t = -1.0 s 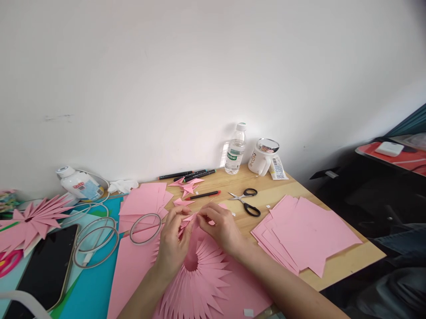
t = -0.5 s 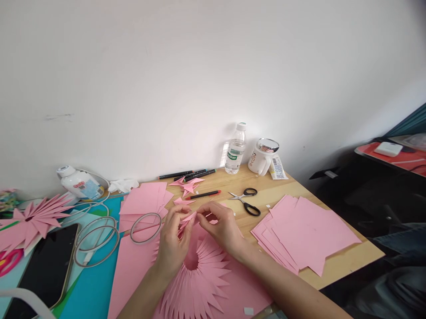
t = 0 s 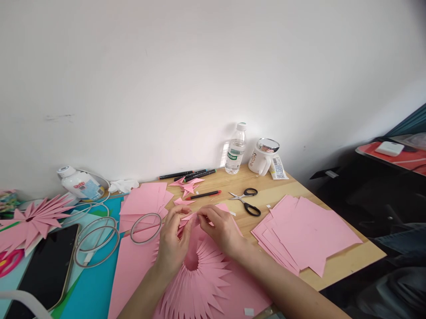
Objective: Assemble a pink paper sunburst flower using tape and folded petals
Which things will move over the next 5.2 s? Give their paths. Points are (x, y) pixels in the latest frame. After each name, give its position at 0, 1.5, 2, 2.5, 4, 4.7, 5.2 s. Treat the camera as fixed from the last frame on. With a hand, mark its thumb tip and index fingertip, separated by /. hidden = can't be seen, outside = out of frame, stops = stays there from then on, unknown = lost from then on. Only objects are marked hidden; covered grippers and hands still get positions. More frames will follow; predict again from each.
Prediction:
folded pink paper petal cluster: (188, 217) (187, 219) (186, 217) (179, 213) (193, 230) (196, 227) (199, 232)
left hand: (191, 218)/(194, 215) (188, 219)/(193, 213) (186, 215)/(188, 209) (177, 209)/(176, 208) (200, 218)/(201, 218) (201, 217)/(201, 217) (202, 220)/(204, 220)
right hand: (202, 216)/(196, 219) (202, 216)/(199, 219) (201, 219)/(197, 223) outside/(259, 270) (216, 261)/(215, 231) (210, 294)/(202, 261) (211, 293)/(201, 261)

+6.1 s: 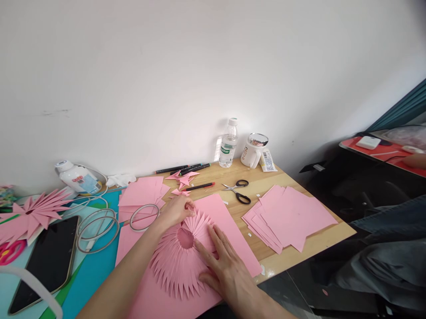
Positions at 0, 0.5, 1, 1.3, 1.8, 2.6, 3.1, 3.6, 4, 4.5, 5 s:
left hand: (195, 214)/(195, 212) (191, 220)/(198, 213) (191, 230)/(198, 228) (192, 234)/(199, 229) (191, 232)/(198, 233) (194, 232)/(193, 244) (175, 226)/(173, 208) (177, 233)/(179, 217) (175, 230)/(178, 217) (175, 232)/(178, 215) (171, 228)/(179, 215)
right hand: (205, 271)/(196, 241) (205, 271)/(195, 241) (206, 270)/(196, 241) (207, 269)/(195, 241) (204, 270)/(195, 241) (196, 288)/(189, 238) (197, 285)/(193, 236) (194, 268)/(184, 235) stops

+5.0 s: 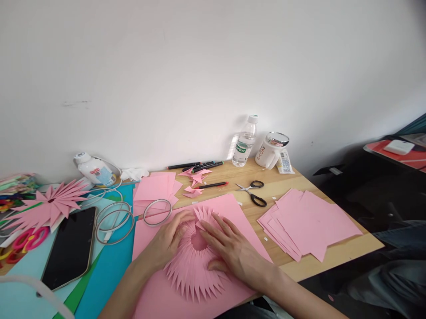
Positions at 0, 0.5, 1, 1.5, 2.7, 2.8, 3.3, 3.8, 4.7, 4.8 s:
left hand: (186, 226)/(194, 213) (186, 228)/(193, 216) (182, 225)/(189, 215) (184, 228)/(192, 216) (192, 225)/(198, 212) (192, 225)/(198, 211) (193, 222)/(200, 219) (193, 221)/(199, 221) (207, 258)/(202, 222) (206, 255)/(202, 223)
right hand: (208, 267)/(198, 232) (209, 266)/(194, 243) (201, 280)/(190, 250) (200, 282)/(189, 248) (203, 279)/(195, 238) (203, 279)/(195, 238) (202, 281)/(196, 235) (201, 282)/(195, 236) (211, 263)/(210, 227) (212, 259)/(209, 229)

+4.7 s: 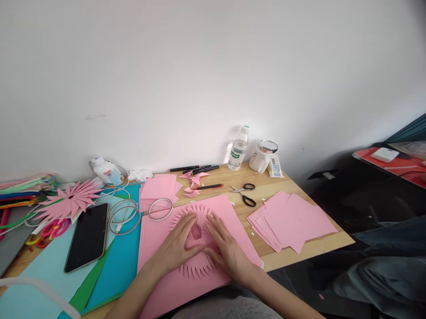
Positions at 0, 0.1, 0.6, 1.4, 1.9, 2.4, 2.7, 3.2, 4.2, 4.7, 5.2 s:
black-handled scissors: (244, 193) (244, 193) (244, 193) (244, 193) (244, 193) (241, 192) (241, 193) (242, 190) (210, 204) (210, 203) (216, 193)
thin roll of tape: (160, 209) (160, 209) (160, 209) (160, 209) (160, 209) (159, 207) (165, 195) (179, 194) (190, 195) (191, 195) (195, 202)
left hand: (202, 247)/(199, 218) (201, 245)/(199, 218) (200, 240)/(199, 220) (200, 237)/(199, 219) (199, 236)/(196, 212) (160, 215)/(171, 206) (166, 201)/(166, 181) (181, 202)/(180, 191) (194, 205)/(191, 192) (194, 207)/(193, 204) (195, 209)/(194, 205)
right hand: (205, 251)/(205, 222) (206, 248)/(204, 223) (204, 242)/(203, 227) (203, 242)/(198, 221) (203, 241)/(200, 223) (252, 197)/(243, 192) (250, 194)/(243, 191) (241, 197)/(241, 180) (216, 207)/(201, 194) (217, 207)/(201, 195) (225, 198)/(211, 189)

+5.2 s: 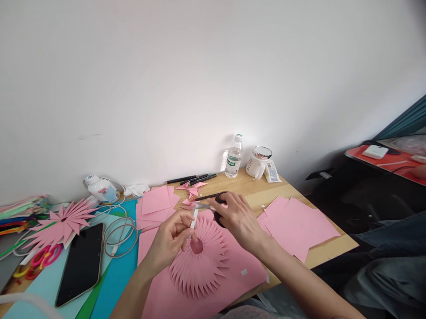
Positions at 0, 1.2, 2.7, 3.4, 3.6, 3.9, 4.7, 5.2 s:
black-handled scissors: (215, 207) (211, 221) (246, 203) (242, 206) stops
thin roll of tape: (194, 219) (188, 213) (154, 229) stops
small white tape piece: hidden hidden (167, 203) (173, 211) (170, 209) (171, 210) (178, 215) (177, 214)
left hand: (194, 225)/(193, 221) (190, 222)/(179, 196) (163, 231)/(168, 205) (185, 232)/(171, 207) (181, 226)/(167, 205) (179, 223)/(171, 206) (190, 240)/(178, 213) (188, 240)/(177, 213)
right hand: (225, 211)/(209, 202) (221, 225)/(205, 215) (251, 204)/(246, 199) (201, 238)/(197, 240) (199, 221)/(199, 224) (196, 219)/(196, 225) (196, 223)/(198, 225) (190, 224)/(189, 229)

